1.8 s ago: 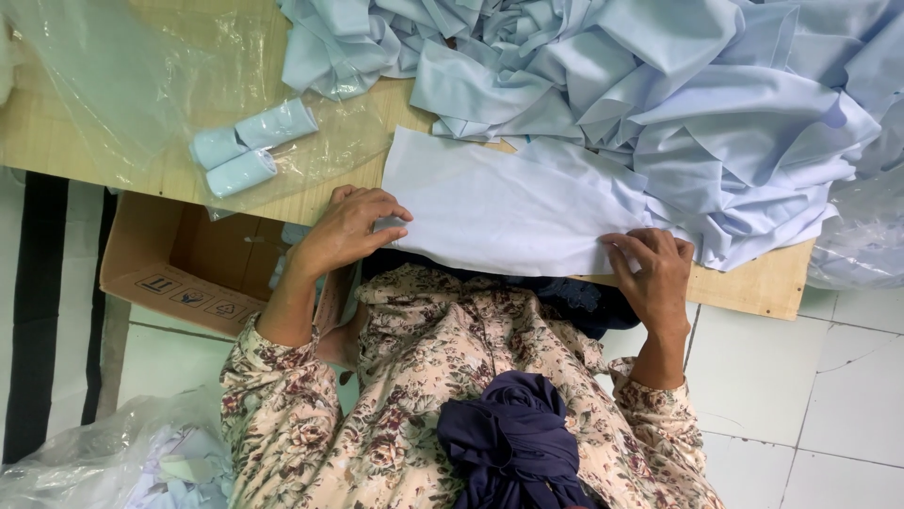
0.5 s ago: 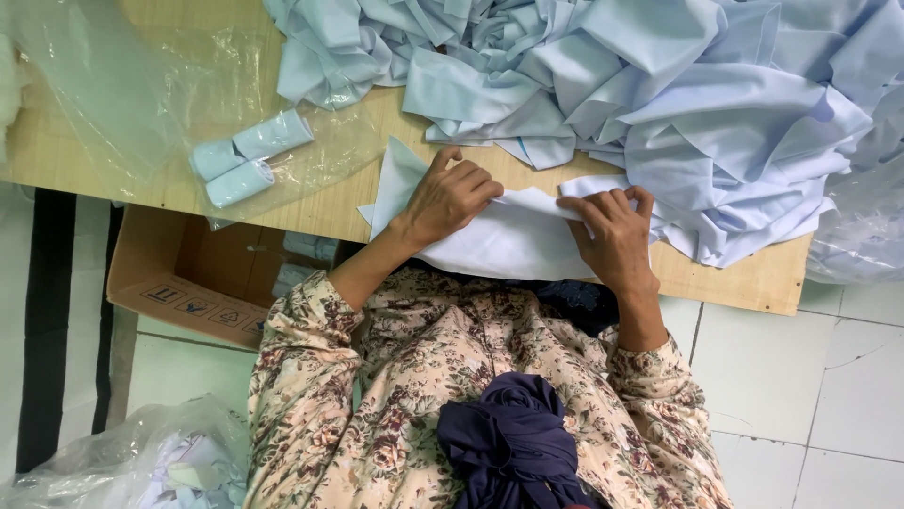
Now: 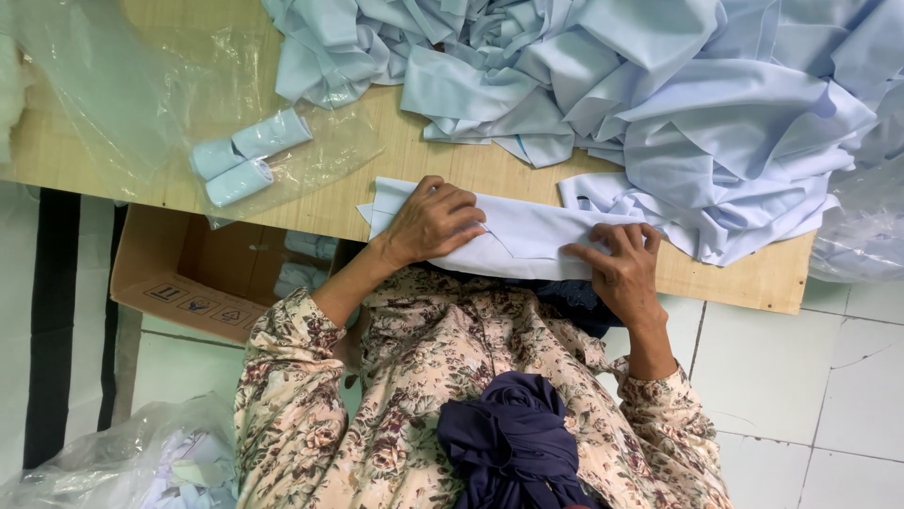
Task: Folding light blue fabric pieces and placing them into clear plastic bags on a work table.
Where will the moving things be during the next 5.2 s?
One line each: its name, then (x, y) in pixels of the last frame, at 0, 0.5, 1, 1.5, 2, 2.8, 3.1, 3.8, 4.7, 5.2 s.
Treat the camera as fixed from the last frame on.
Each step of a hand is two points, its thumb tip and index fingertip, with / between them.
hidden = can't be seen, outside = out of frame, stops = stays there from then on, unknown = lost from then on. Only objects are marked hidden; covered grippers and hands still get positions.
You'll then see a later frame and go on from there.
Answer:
light blue fabric piece: (516, 238) (517, 236) (514, 222) (511, 222) (506, 221) (502, 216) (499, 217) (511, 218) stops
left hand: (485, 229)/(480, 215) (470, 198)/(466, 189) (483, 252)/(488, 226) (437, 257)/(442, 246) (442, 248)/(439, 238) (431, 226)/(429, 222) (420, 229)/(420, 204) (532, 232)/(536, 209) (535, 233)/(539, 210) (537, 238)/(547, 210)
right hand: (597, 245)/(568, 248) (599, 210)/(597, 203) (571, 221)/(574, 207) (543, 256)/(554, 233) (539, 257)/(553, 231) (552, 224)/(558, 224) (551, 221)/(560, 217) (612, 229)/(607, 215) (632, 223)/(633, 218) (635, 231)/(646, 229)

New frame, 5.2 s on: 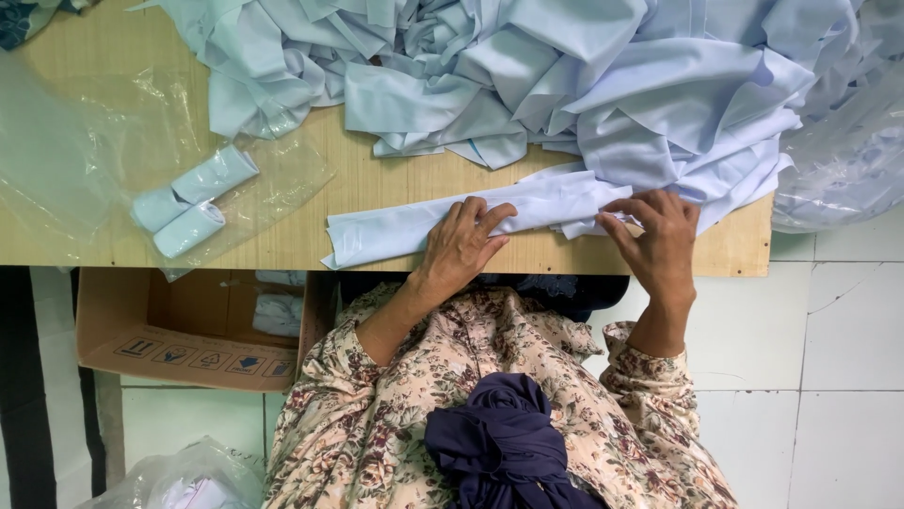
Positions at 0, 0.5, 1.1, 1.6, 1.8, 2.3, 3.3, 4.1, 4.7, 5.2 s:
light blue fabric piece: (480, 215) (477, 216) (473, 216) (449, 222) (450, 222) (424, 224) (410, 227) (441, 222) (465, 228) (465, 236)
left hand: (505, 233)/(509, 204) (504, 234)/(512, 209) (505, 237)/(510, 212) (452, 198)/(472, 176) (446, 198)/(463, 175) (473, 231)/(471, 200) (456, 205)/(463, 185) (450, 220)/(449, 182) (455, 215)/(460, 193) (442, 207)/(447, 209)
right hand: (597, 214)/(608, 211) (571, 228)/(576, 231) (545, 213)/(557, 230) (488, 227)/(482, 227) (488, 228)/(481, 230) (479, 231)/(472, 225) (469, 236)/(465, 203) (467, 222)/(465, 199) (481, 219)/(472, 186) (485, 206)/(469, 207)

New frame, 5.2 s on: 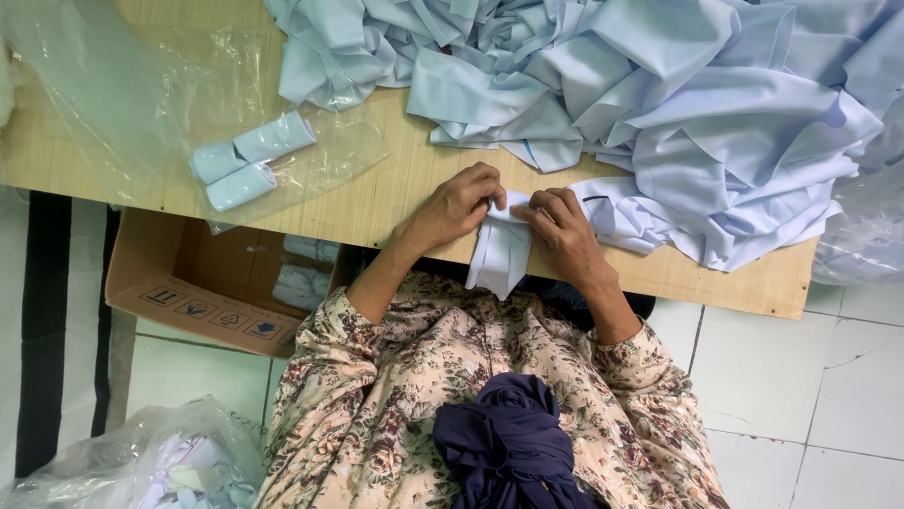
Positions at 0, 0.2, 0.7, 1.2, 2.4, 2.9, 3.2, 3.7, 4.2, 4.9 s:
light blue fabric piece: (506, 236) (505, 238) (508, 236) (509, 233) (512, 232) (511, 235) (520, 230) (515, 237) (492, 228) (481, 215)
clear plastic bag with fabric rolls: (260, 161) (260, 161) (260, 161) (260, 161) (260, 161) (260, 161) (260, 161) (260, 161) (260, 161) (274, 144)
left hand: (486, 204)/(492, 208) (496, 218)/(492, 210) (502, 209)/(511, 189) (490, 215)/(500, 213) (496, 217)/(503, 215) (501, 234)/(507, 211) (498, 232)/(514, 228) (505, 249)/(505, 234) (475, 220)/(471, 209) (392, 146)/(385, 144)
right hand: (530, 210)/(515, 209) (529, 226)/(515, 215) (529, 215)/(527, 191) (535, 224)/(529, 213) (522, 227)/(523, 199) (520, 239)/(519, 217) (520, 238)/(518, 212) (519, 255)/(513, 231) (506, 240)/(496, 218) (487, 228)/(476, 205)

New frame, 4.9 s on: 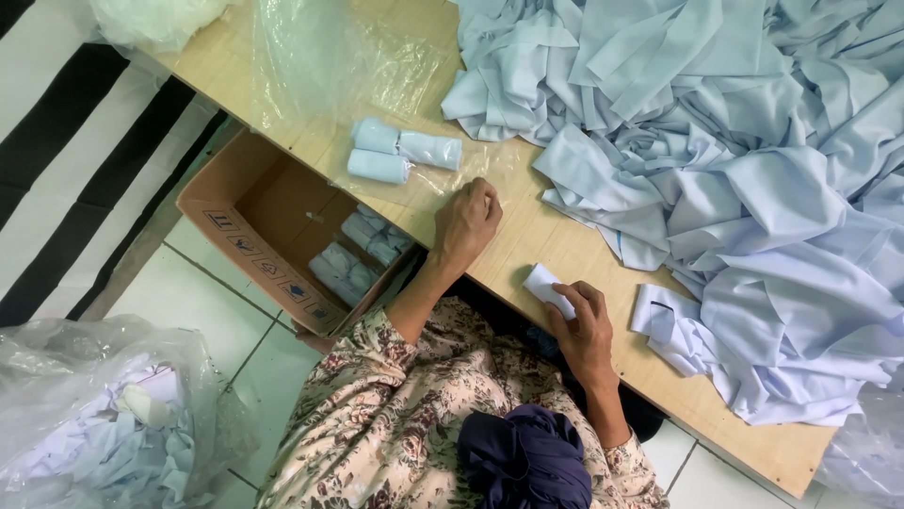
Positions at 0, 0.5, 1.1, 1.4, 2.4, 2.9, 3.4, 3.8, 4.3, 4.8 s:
light blue fabric piece: (551, 290) (531, 254) (468, 239) (458, 232) (436, 213) (422, 226) (419, 239) (357, 287) (326, 276) (321, 234)
clear plastic bag with fabric rolls: (407, 153) (427, 177) (425, 198) (425, 192) (428, 189) (423, 202) (424, 207) (344, 262) (323, 258) (325, 224)
left hand: (493, 200)/(488, 196) (502, 254)/(495, 254) (499, 272)/(497, 269) (467, 267)/(474, 248) (485, 266)/(484, 241) (450, 253)/(451, 251) (400, 259)/(397, 244) (350, 281)/(359, 263) (328, 254)/(318, 265) (332, 224)/(308, 232)
right hand: (549, 303)/(554, 279) (531, 269)/(540, 251) (474, 252)/(481, 236) (468, 249)/(491, 240) (491, 258)/(486, 238) (465, 299)/(458, 279) (418, 247)/(413, 225) (358, 276)/(360, 248) (333, 266)/(327, 253) (336, 264)/(325, 242)

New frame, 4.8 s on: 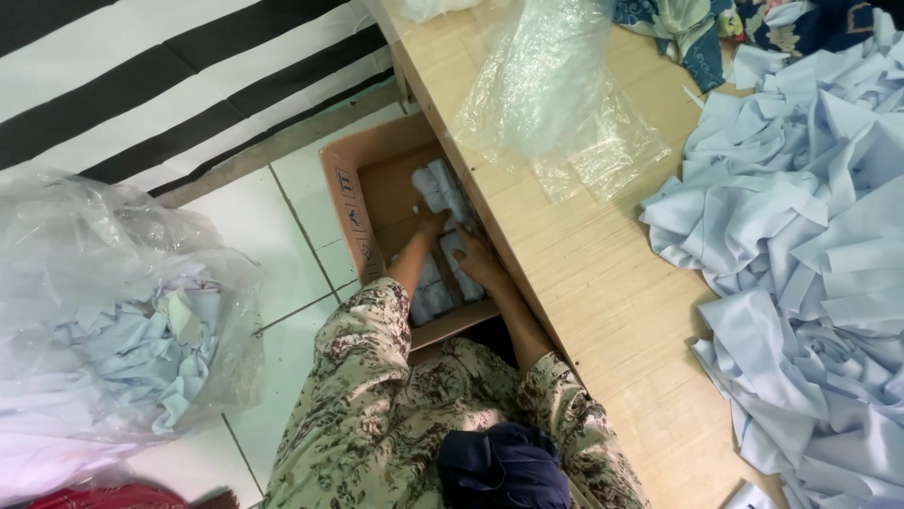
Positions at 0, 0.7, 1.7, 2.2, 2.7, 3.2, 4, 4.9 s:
empty clear plastic bag: (558, 134) (558, 134) (589, 201) (605, 240) (609, 258) stops
light blue fabric piece: hidden hidden hidden outside outside (884, 498) (696, 475) (695, 478)
left hand: (451, 200)/(422, 192) (475, 155)/(480, 137) (632, 285)/(634, 270) (642, 285)/(653, 274) (780, 429)/(819, 428) (741, 432)/(757, 431) (667, 414)/(703, 390) (618, 393)/(620, 389)
right hand: (455, 249)/(454, 222) (572, 183)/(567, 164) (645, 273)/(657, 250) (724, 371)/(726, 355) outside (795, 487)/(792, 476) (700, 506)/(711, 486) outside

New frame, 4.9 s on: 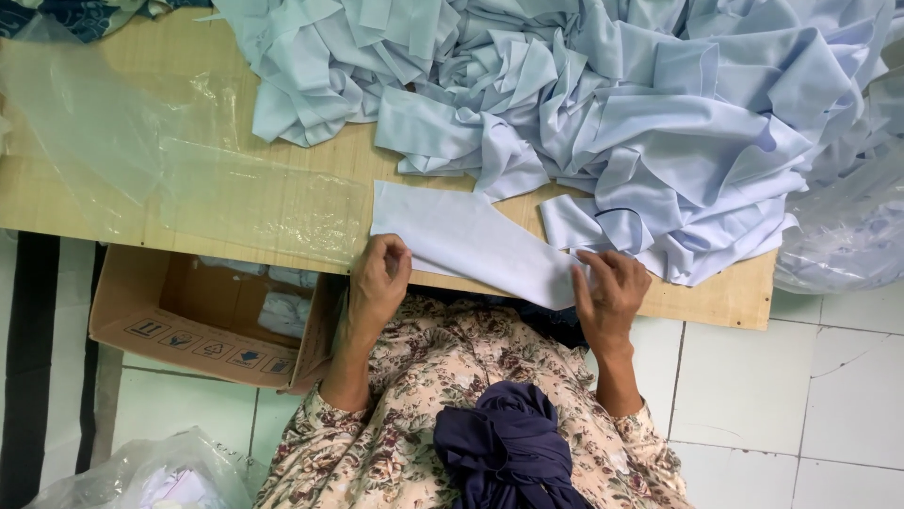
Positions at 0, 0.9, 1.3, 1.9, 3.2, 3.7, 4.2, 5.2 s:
light blue fabric piece: (477, 243) (508, 245) (497, 246) (508, 244) (503, 252) stops
light blue fabric piece: (506, 160) (506, 160) (506, 160) (580, 142) (529, 161) (494, 186) (505, 202) (501, 217)
left hand: (408, 251)/(404, 247) (440, 286)/(430, 285) (450, 277)/(446, 264) (468, 235)/(451, 208) (448, 164)/(446, 150) (449, 209)/(463, 188) (446, 188)/(447, 175) (417, 200)/(418, 192)
right hand: (578, 262)/(576, 254) (613, 242)/(619, 228) (524, 214)/(524, 196) (606, 145)/(615, 110) (672, 195)/(699, 172) (532, 180)/(524, 172) (591, 230)/(576, 211) (602, 259)/(604, 250)

